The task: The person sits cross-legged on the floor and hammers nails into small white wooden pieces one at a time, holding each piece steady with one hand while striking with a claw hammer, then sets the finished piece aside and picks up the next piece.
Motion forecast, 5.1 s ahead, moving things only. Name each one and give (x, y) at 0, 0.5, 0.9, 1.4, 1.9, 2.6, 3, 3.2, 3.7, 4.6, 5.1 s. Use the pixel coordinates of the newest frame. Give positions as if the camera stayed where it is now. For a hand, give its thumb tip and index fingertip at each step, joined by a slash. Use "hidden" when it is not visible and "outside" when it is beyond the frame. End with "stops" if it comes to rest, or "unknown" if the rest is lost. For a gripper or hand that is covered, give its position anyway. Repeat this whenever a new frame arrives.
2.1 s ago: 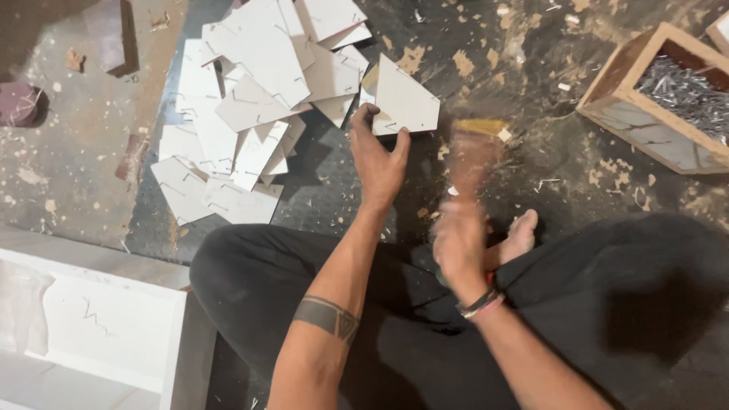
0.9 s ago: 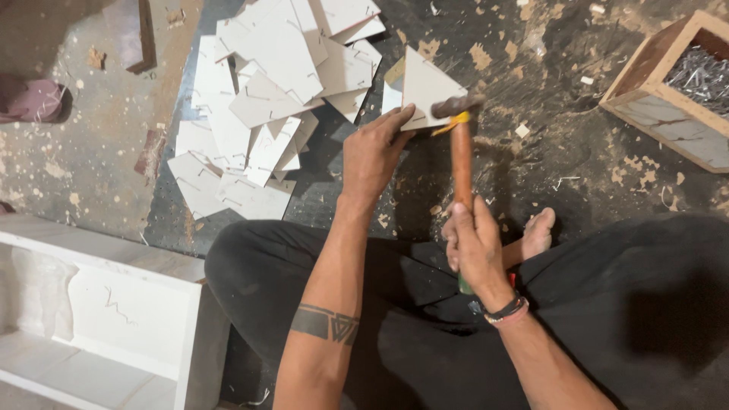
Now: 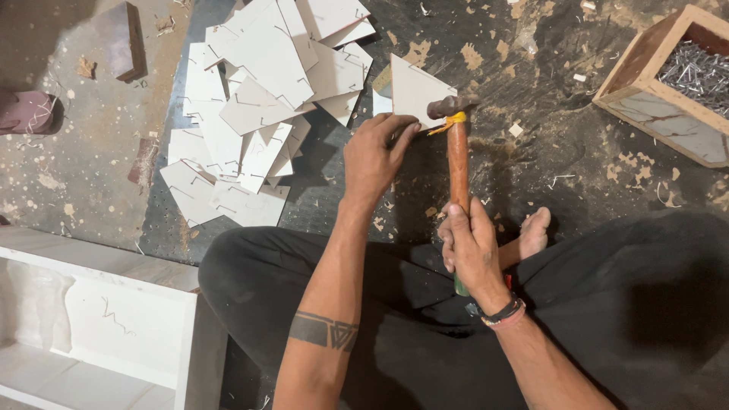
hammer with wooden handle: (459, 182) (455, 186) (464, 184) (483, 181) (495, 174) (471, 182) (471, 185) (570, 171) (467, 184) (515, 143) (510, 134)
small white wooden trapezoid assembly: (418, 93) (412, 94) (415, 92) (423, 100) (424, 98) (427, 97) (427, 97) (429, 99) (429, 99) (397, 118) (416, 122)
left hand: (417, 128)/(413, 121) (411, 121)/(408, 121) (412, 118)/(409, 116) (419, 139)/(390, 86) (423, 138)/(392, 86) (422, 138)/(395, 85) (424, 138)/(397, 85) (426, 140)/(399, 88) (426, 140)/(398, 88) (385, 117)/(360, 85) (431, 159)/(431, 99)
right hand: (454, 206)/(446, 215) (453, 209)/(444, 218) (461, 207)/(450, 215) (482, 204)/(464, 201) (500, 202)/(492, 175) (472, 204)/(469, 191) (472, 209)/(471, 202) (538, 207)/(542, 178) (475, 203)/(479, 192) (502, 161)/(532, 116) (441, 149)/(439, 124)

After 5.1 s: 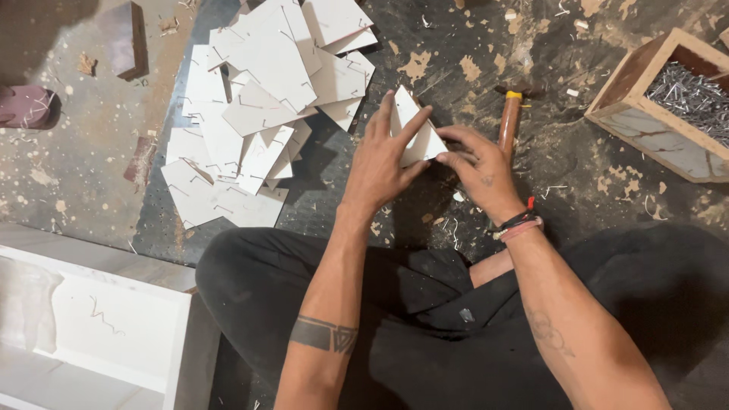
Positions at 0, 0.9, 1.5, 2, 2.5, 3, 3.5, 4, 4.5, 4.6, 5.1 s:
hammer with wooden handle: (506, 146) (506, 146) (506, 146) (506, 146) (506, 146) (506, 146) (506, 146) (506, 146) (528, 142) (539, 126) (539, 108)
small white wooden trapezoid assembly: (415, 130) (423, 127) (438, 109) (440, 108) (434, 110) (453, 104) (465, 111) (461, 125) stops
left hand: (428, 167)/(429, 107) (437, 169)/(439, 111) (446, 146)/(468, 109) (453, 145)/(469, 111) (455, 149)/(473, 127) (442, 142)/(412, 103) (442, 141)/(434, 113) (438, 137)/(429, 111) stops
right hand: (438, 157)/(437, 132) (446, 160)/(442, 144) (462, 138)/(465, 120) (469, 140)/(478, 115) (465, 146)/(466, 129) (456, 146)/(466, 142) (457, 153)/(453, 148) (561, 129)/(552, 130) (526, 155)/(525, 144) (537, 154)/(532, 134) (566, 150)/(563, 113)

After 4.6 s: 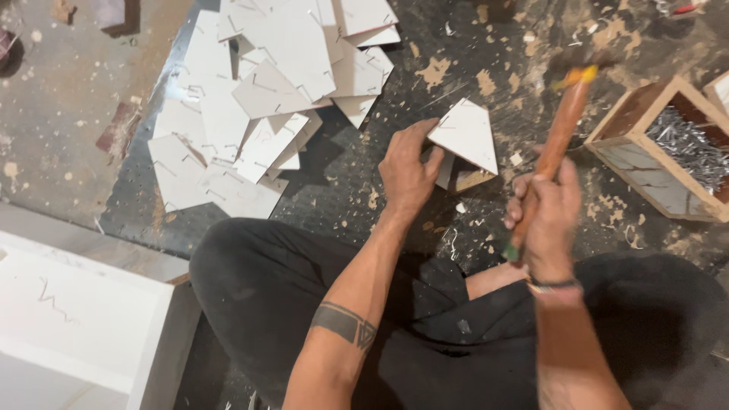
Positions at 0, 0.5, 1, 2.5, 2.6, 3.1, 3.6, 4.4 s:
hammer with wooden handle: (554, 150) (575, 135) (554, 144) (508, 182) (531, 164) (598, 136) (534, 163) (557, 172)
small white wooden trapezoid assembly: (464, 141) (465, 140) (464, 141) (458, 144) (460, 148) (460, 145) (457, 146) (433, 158)
left hand: (439, 148)/(435, 120) (440, 146)/(435, 118) (437, 145)/(432, 119) (430, 151)/(426, 119) (431, 149)/(428, 120) (431, 151)/(427, 121) (429, 149)/(425, 121) (409, 147)/(417, 121)
right hand: (539, 176)/(534, 156) (578, 177)/(574, 141) (570, 165)/(555, 160) (519, 198)/(504, 180) (540, 190)/(528, 167) (595, 168)/(593, 135) (544, 186)/(548, 167) (552, 189)/(544, 177)

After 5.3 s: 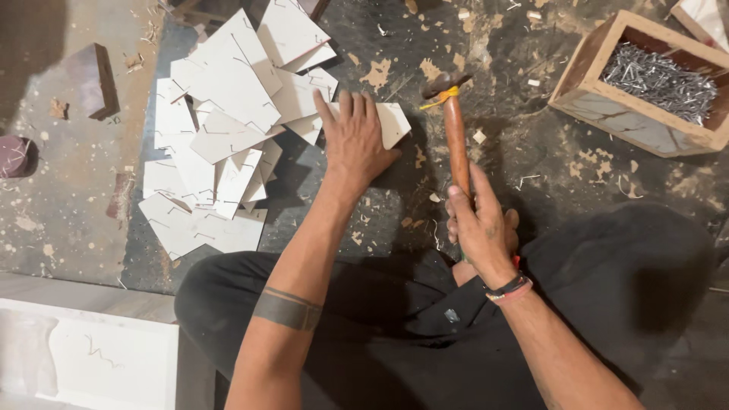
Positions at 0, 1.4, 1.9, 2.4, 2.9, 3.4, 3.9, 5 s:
hammer with wooden handle: (459, 162) (441, 161) (442, 156) (452, 167) (442, 175) (432, 192) (443, 182) (511, 177)
left hand: (394, 155)/(363, 99) (391, 149)/(362, 88) (390, 147)/(367, 87) (399, 156)/(370, 92) (390, 161)/(371, 96) (378, 162)/(365, 106) stops
right hand: (452, 193)/(459, 164) (455, 155)/(478, 120) (436, 169)/(441, 162) (445, 185)/(450, 172) (444, 197)/(446, 174) (431, 209)/(440, 168) (442, 198)/(456, 166) (467, 206)/(499, 175)

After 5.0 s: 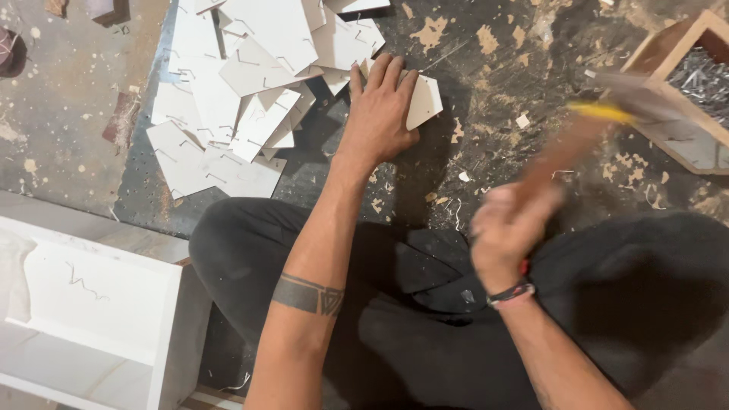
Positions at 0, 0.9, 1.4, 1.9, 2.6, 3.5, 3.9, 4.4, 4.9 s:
hammer with wooden handle: (549, 169) (479, 161) (463, 146) (495, 129) (454, 141) (459, 143) (466, 148) (459, 150) (456, 158)
small white wooden trapezoid assembly: (410, 101) (402, 94) (402, 95) (404, 95) (401, 94) (401, 92) (402, 95) (394, 106) (392, 106)
left hand: (411, 133)/(411, 69) (396, 87)/(354, 55) (397, 99)/(357, 58) (399, 97)/(358, 59) (397, 95)/(355, 56) (398, 95)/(357, 54) (399, 100)/(373, 42) (401, 77)/(396, 79) (410, 85)/(394, 80)
right hand: (497, 191)/(536, 165) (466, 177)/(465, 170) (461, 163)/(459, 149) (479, 155)/(478, 147) (447, 152)/(449, 157) (449, 159)/(450, 163) (454, 154)/(454, 163) (445, 156)/(447, 162) (443, 176)/(441, 175)

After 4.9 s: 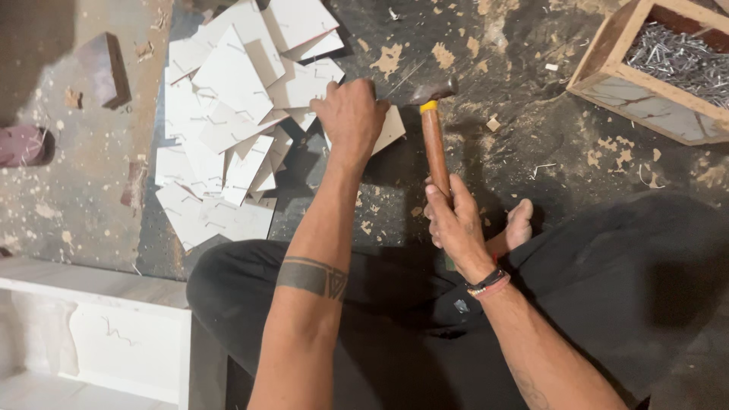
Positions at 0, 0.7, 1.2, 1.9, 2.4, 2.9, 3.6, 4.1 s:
hammer with wooden handle: (437, 169) (437, 187) (446, 176) (443, 182) (434, 188) (453, 181) (432, 202) (445, 205)
small white wooden trapezoid assembly: (372, 129) (377, 127) (383, 125) (374, 123) (381, 119) (384, 120) (387, 124) (386, 134)
left hand: (385, 106)/(370, 105) (381, 99)/(378, 97) (380, 95)/(378, 95) (344, 88)/(335, 74) (343, 84)/(349, 83) (348, 93)/(348, 80) (348, 91)/(349, 83) (352, 92)/(359, 90)
right hand: (427, 188)/(427, 186) (435, 202)/(434, 201) (443, 194)/(444, 196) (439, 195)/(440, 204) (439, 209)/(437, 208) (450, 209)/(455, 209) (437, 214)/(450, 202) (441, 225)/(453, 208)

